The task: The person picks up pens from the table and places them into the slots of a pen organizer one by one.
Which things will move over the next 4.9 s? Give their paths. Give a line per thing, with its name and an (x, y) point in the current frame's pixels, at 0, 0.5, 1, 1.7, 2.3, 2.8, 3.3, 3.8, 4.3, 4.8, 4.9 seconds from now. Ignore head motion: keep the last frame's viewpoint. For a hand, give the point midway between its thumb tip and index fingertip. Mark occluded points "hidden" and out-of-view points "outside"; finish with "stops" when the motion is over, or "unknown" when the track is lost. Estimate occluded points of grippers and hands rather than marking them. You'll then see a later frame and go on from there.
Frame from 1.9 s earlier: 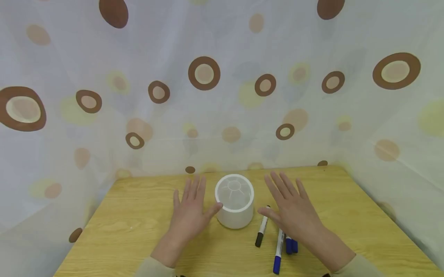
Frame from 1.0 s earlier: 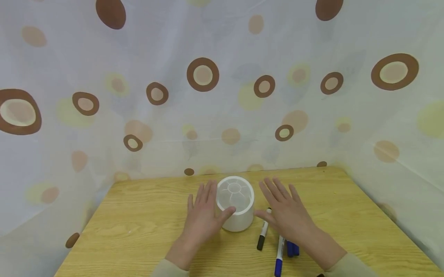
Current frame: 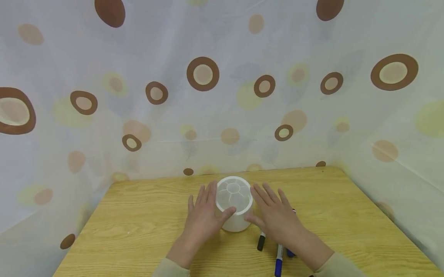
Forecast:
white marker with black cap: (262, 237) (262, 237) (262, 237) (262, 237) (262, 237) (262, 237) (262, 237) (263, 231) (265, 231) (265, 224) (266, 221)

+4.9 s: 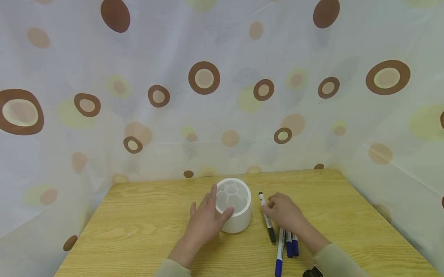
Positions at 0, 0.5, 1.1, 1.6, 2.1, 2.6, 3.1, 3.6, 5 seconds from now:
white marker with black cap: (267, 218) (264, 207) (263, 198) (262, 195) (259, 189) (254, 185) (246, 187) (244, 194) (243, 199)
right hand: (268, 209) (267, 199) (265, 190) (265, 187) (263, 182) (258, 178) (251, 180) (247, 186) (251, 189)

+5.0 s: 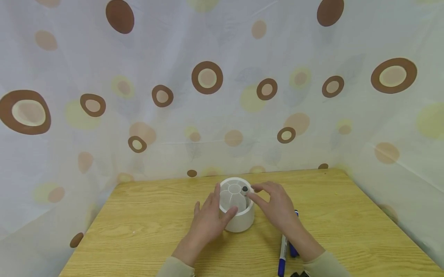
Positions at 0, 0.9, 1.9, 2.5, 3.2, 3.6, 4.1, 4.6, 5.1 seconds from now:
white marker with blue cap: (296, 214) (296, 214) (296, 214) (296, 214) (296, 214) (296, 214) (296, 214) (296, 214) (297, 234)
right hand: (254, 189) (276, 191) (296, 202) (304, 211) (305, 219) (304, 222) (303, 225) stops

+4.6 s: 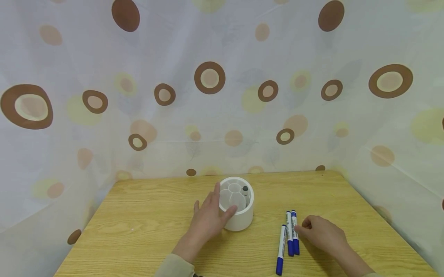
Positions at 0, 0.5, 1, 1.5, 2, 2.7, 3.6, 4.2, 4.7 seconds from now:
white marker with blue cap: (295, 232) (296, 232) (297, 231) (303, 231) (307, 227) (294, 205) (273, 187) (265, 179) (260, 173)
right hand: (300, 226) (300, 226) (299, 224) (303, 226) (307, 224) (295, 201) (274, 185) (265, 177) (261, 171)

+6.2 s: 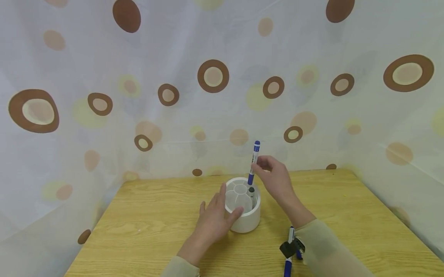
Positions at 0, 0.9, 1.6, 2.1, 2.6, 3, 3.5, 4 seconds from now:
white marker with blue cap: (254, 163) (249, 173) (251, 179) (251, 188) stops
right hand: (257, 162) (253, 172) (255, 180) (256, 179) (262, 177) (265, 177) (273, 180) (286, 191)

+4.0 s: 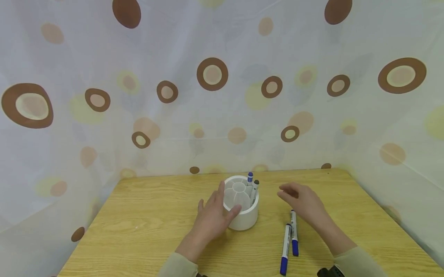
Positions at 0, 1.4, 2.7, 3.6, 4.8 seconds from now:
white marker with blue cap: (294, 233) (294, 233) (291, 237) (301, 238) (299, 219)
right hand: (281, 188) (300, 207) (297, 213) (299, 215) (301, 189)

